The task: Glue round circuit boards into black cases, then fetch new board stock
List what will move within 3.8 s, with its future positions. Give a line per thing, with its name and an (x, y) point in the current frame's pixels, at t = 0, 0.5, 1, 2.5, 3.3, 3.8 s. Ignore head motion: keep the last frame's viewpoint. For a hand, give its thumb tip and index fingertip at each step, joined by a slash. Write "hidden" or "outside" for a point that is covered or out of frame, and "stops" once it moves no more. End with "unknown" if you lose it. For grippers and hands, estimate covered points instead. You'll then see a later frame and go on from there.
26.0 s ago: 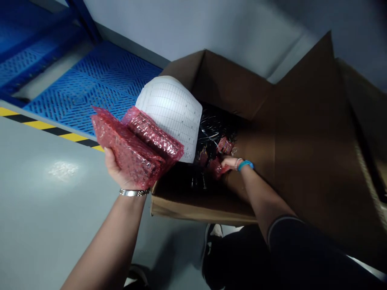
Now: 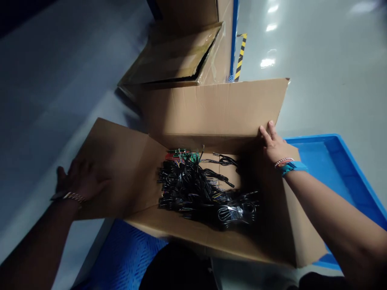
open cardboard box of black cables: (203, 185) (206, 189) (205, 193) (207, 187) (203, 185) (209, 188)
red-wrapped bundle of circuit boards: (170, 157) (170, 157) (170, 157) (170, 157) (177, 156) (178, 156)
left hand: (117, 173)/(99, 160) (134, 190)/(136, 187) unknown
right hand: (264, 147)/(261, 129) (263, 145)/(265, 123) (249, 143)/(249, 140) (249, 141)/(250, 133) stops

